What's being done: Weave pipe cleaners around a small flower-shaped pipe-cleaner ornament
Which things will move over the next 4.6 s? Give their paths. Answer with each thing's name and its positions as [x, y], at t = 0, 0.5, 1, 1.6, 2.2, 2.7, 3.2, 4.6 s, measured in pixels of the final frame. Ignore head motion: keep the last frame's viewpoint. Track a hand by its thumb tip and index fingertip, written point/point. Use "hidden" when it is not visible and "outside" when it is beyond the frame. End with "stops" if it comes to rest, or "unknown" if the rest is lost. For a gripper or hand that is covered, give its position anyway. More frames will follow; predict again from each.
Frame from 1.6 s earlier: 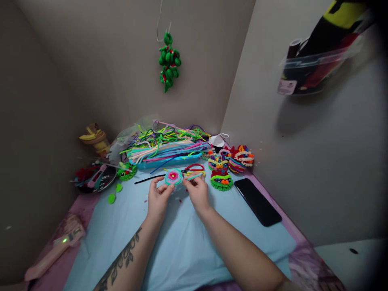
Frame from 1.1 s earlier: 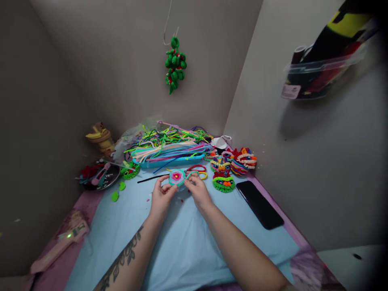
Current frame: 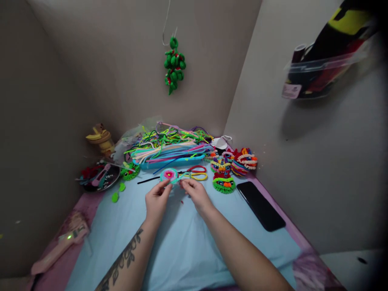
teal and pink pipe-cleaner flower ornament: [170, 175] [170, 177] [172, 177] [176, 180] [175, 177] [174, 177] [169, 176] [177, 179]
left hand: [172, 186]/[169, 181] [172, 187]/[170, 182] [173, 187]/[171, 182] [177, 189]/[175, 185] [176, 188]/[176, 185] [176, 187]/[175, 184] [172, 184]/[170, 181] [176, 189]/[176, 185]
right hand: [183, 182]/[183, 187] [190, 179]/[189, 178] [191, 179]/[190, 179] [184, 186]/[185, 187] [181, 183]/[178, 178] [184, 182]/[184, 183] [177, 190]/[178, 191] [182, 183]/[184, 190]

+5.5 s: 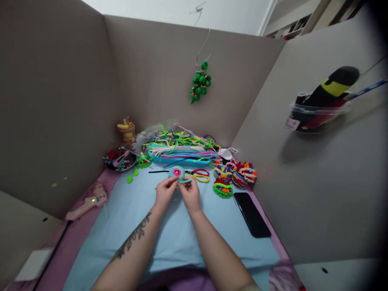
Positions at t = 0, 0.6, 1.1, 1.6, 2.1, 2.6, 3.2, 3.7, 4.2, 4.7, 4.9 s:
teal and pink pipe-cleaner flower ornament: [177, 173] [179, 175] [184, 178] [181, 176] [182, 176] [181, 177] [185, 178] [182, 177] [186, 176] [180, 179] [179, 179]
left hand: [179, 182]/[179, 178] [180, 184]/[179, 180] [182, 187]/[182, 185] [180, 185]/[179, 180] [179, 183]/[175, 177] [175, 180]/[173, 179] [178, 181]/[174, 180] [180, 184]/[177, 175] [179, 184]/[175, 176] [177, 183]/[178, 181] [178, 183]/[179, 182]
right hand: [180, 184]/[182, 181] [186, 181]/[186, 180] [187, 183]/[187, 179] [184, 183]/[185, 181] [187, 182]/[188, 181] [186, 183]/[186, 183] [185, 185]/[184, 188] [187, 183]/[188, 180] [187, 183]/[185, 182] [189, 183]/[190, 178] [186, 185]/[185, 182]

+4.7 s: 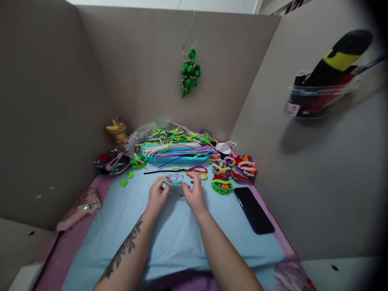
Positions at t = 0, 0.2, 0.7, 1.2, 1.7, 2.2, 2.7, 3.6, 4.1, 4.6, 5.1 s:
left hand: [171, 184]/[173, 181] [172, 184]/[173, 182] [174, 187]/[175, 183] [174, 185]/[173, 184] [173, 186]/[174, 189] [175, 187]/[176, 189] [174, 187]/[176, 188] [173, 184]/[173, 189] [174, 186]/[175, 188] [172, 185]/[171, 184] [171, 185]/[173, 183]
right hand: [184, 183]/[185, 177] [181, 185]/[180, 181] [184, 184]/[180, 183] [183, 185]/[181, 185] [181, 186]/[180, 186] [181, 186]/[182, 188] [181, 185]/[182, 188] [180, 185]/[181, 189] [180, 186]/[182, 190] [179, 187]/[180, 190] [179, 186]/[178, 189]

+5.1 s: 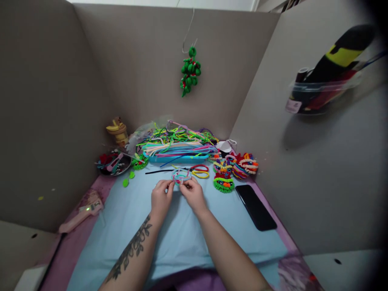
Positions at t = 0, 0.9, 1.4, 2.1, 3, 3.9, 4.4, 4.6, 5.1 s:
teal and pink pipe-cleaner flower ornament: [181, 176] [178, 177] [173, 179] [177, 180] [177, 183] stops
left hand: [174, 184]/[175, 182] [177, 182]/[171, 173] [174, 180]/[171, 174] [180, 189]/[173, 171] [170, 191]/[177, 177] [174, 193]/[179, 177] [175, 193]/[181, 179] [176, 194]/[181, 179] [179, 193]/[179, 176]
right hand: [181, 184]/[180, 187] [185, 180]/[185, 179] [180, 185]/[183, 185] [183, 184]/[184, 186] [189, 180]/[188, 178] [188, 186]/[181, 185] [186, 191]/[183, 190] [185, 190]/[183, 190] [183, 187]/[185, 181]

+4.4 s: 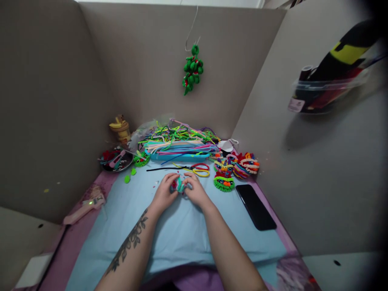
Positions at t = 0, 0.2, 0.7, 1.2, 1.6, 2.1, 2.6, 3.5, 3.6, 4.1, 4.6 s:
teal and pink pipe-cleaner flower ornament: [179, 185] [180, 185] [178, 183] [176, 181] [179, 184] [180, 185] [178, 183] [176, 177] stops
left hand: [175, 190]/[181, 176] [176, 191]/[181, 177] [179, 190]/[179, 174] [178, 186]/[175, 173] [181, 191]/[180, 175] [182, 193]/[183, 177] [179, 189]/[179, 174] stops
right hand: [186, 189]/[183, 187] [185, 187]/[183, 187] [183, 185]/[185, 179] [181, 184]/[181, 185] [184, 182]/[184, 177] [184, 182]/[183, 183] [186, 179]/[184, 178] [182, 182]/[184, 179] [183, 181]/[185, 177] [181, 181]/[182, 181] [185, 182]/[181, 181]

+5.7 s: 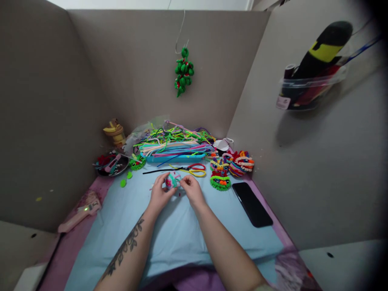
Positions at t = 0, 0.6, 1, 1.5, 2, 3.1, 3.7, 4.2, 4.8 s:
teal and pink pipe-cleaner flower ornament: [173, 181] [172, 179] [171, 179] [174, 183] [177, 187] [178, 188] [178, 188] [173, 184] [174, 182]
left hand: [175, 187]/[171, 174] [173, 185]/[168, 172] [172, 186]/[168, 173] [175, 189]/[174, 174] [176, 193]/[179, 178] [182, 197]/[180, 180] [181, 196]/[181, 180] [176, 189]/[173, 175] [177, 190]/[172, 174]

